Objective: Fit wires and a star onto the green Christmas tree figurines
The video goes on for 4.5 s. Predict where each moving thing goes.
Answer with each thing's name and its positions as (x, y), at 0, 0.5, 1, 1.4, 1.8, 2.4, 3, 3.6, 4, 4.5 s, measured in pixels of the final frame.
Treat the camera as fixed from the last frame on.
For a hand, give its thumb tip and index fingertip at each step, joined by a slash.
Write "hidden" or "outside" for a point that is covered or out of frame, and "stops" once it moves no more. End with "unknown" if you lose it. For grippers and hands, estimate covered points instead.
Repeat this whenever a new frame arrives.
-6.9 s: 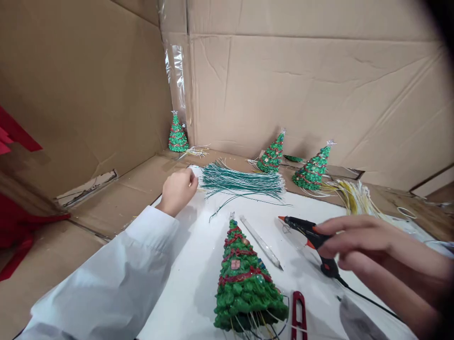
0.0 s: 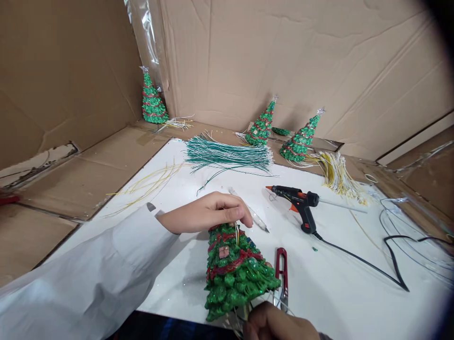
black and orange glue gun: (298, 199) (298, 199) (298, 199) (296, 197) (317, 225) (305, 230) (304, 233) (307, 236) (308, 237) (313, 211)
left hand: (251, 214)/(251, 233) (244, 234)/(237, 237) (247, 235)/(239, 239) (247, 234)/(239, 239) (245, 194)/(232, 208) (241, 195)/(233, 209) (242, 194)/(231, 207) (242, 198)/(231, 208) (241, 198)/(231, 209) (247, 206)/(236, 217)

